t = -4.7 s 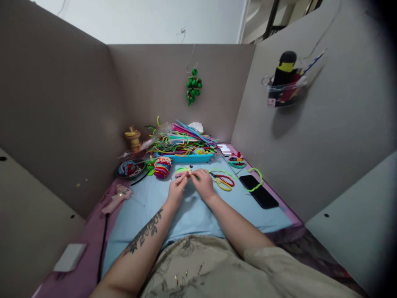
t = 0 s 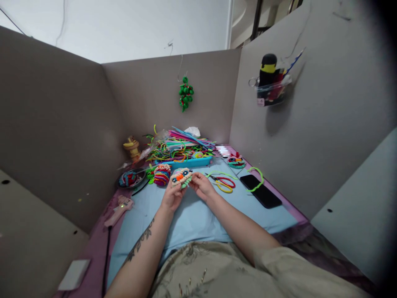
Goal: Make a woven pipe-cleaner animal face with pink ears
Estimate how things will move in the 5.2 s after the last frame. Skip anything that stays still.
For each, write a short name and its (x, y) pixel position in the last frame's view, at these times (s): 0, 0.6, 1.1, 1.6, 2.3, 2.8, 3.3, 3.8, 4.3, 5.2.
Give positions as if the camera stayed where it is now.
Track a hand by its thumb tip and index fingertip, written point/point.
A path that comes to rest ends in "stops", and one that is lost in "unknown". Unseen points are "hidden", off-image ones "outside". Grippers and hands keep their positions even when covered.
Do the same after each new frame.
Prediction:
woven pipe-cleaner animal face: (181, 177) (179, 175) (178, 176) (177, 176) (181, 176) (183, 178) (187, 195) (187, 192) (184, 192) (184, 196)
left hand: (182, 185)/(178, 174) (183, 183)/(168, 171) (182, 181)/(167, 173) (181, 181)/(166, 173) (186, 184)/(176, 172) (188, 186)/(174, 172) (183, 183)/(186, 184) (180, 184)/(183, 189) (179, 185)/(179, 190) (183, 190)/(185, 194)
right hand: (192, 176)/(194, 176) (191, 178)/(194, 179) (190, 178)/(192, 179) (187, 182)/(189, 178) (193, 176)/(196, 176) (194, 176)/(197, 176) (192, 191)/(192, 188) (193, 187)/(192, 185) (190, 187)/(189, 186) (188, 190)/(188, 189)

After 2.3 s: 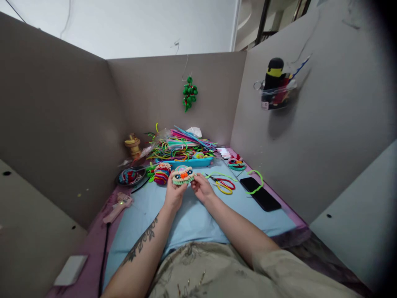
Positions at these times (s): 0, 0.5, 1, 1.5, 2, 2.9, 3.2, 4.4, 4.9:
woven pipe-cleaner animal face: (182, 175) (184, 177) (188, 194) (188, 192) (184, 192) (184, 195) stops
left hand: (187, 184)/(177, 171) (188, 186)/(175, 171) (184, 183)/(186, 184) (181, 183)/(183, 188) (180, 184)/(179, 189) (184, 189)/(185, 193) stops
right hand: (194, 176)/(197, 176) (195, 176)/(198, 176) (193, 190)/(192, 188) (193, 187)/(193, 185) (191, 187)/(190, 185) (188, 189)/(189, 189) (187, 191)/(188, 191) (185, 193)/(187, 194) (187, 196)/(186, 195)

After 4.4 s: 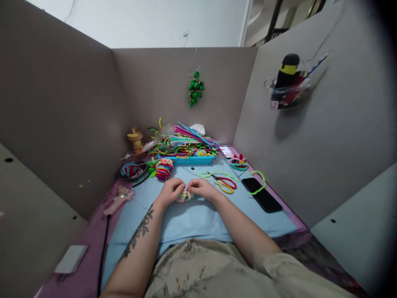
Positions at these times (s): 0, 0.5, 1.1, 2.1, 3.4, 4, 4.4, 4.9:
woven pipe-cleaner animal face: (185, 195) (184, 194) (184, 177) (185, 175) stops
left hand: (184, 185)/(184, 190) (185, 185)/(184, 191) (175, 175)/(177, 169) (185, 182)/(179, 169) (183, 182)/(176, 171) (186, 183)/(179, 170) (189, 184)/(179, 168) (182, 178)/(177, 170)
right hand: (187, 190)/(188, 190) (189, 192)/(187, 192) (192, 176)/(191, 174) (191, 180)/(193, 171) (189, 183)/(191, 172) (190, 181)/(191, 175) stops

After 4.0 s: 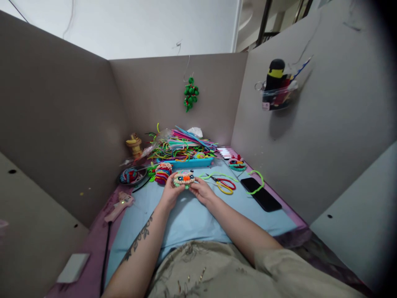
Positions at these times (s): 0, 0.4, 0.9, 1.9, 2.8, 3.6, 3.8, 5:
woven pipe-cleaner animal face: (184, 179) (184, 179) (182, 177) (183, 177) (186, 177) (187, 183) (190, 187) (192, 182)
left hand: (185, 187)/(178, 174) (188, 187)/(178, 172) (181, 181)/(176, 173) (181, 183)/(174, 171) (181, 182)/(181, 174) (183, 183)/(182, 173) (185, 186)/(185, 175) (190, 191)/(191, 183)
right hand: (189, 184)/(191, 178) (189, 185)/(191, 179) (189, 182)/(192, 176) (191, 180)/(193, 176) (195, 177)/(196, 176) (196, 175)/(194, 174) (196, 178)/(193, 174) (201, 180)/(196, 170)

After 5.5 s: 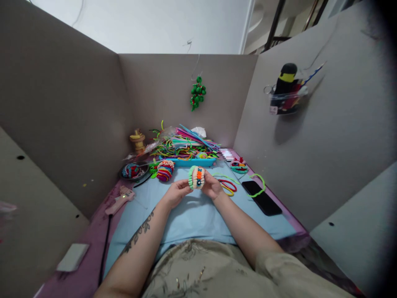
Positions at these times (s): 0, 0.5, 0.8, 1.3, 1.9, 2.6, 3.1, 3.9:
woven pipe-cleaner animal face: (197, 177) (197, 177) (195, 178) (197, 187) (197, 192) (185, 185) (186, 187) (187, 188)
left hand: (192, 189)/(195, 182) (194, 191)/(196, 183) (197, 193)/(196, 186) (187, 181)/(189, 174) (184, 178)/(192, 177) (177, 179)/(179, 177) (175, 178)/(177, 176) (179, 183)/(181, 180)
right hand: (205, 176)/(201, 169) (205, 176)/(201, 169) (203, 177)/(200, 169) (204, 181)/(197, 172) (202, 186)/(192, 179) (201, 172)/(195, 174) (201, 171)/(196, 175) (194, 181)/(192, 180)

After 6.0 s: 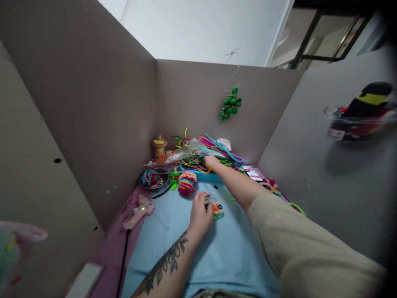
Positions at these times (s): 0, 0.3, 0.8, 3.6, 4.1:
pink pipe cleaner: hidden hidden hidden (214, 111) (196, 181)

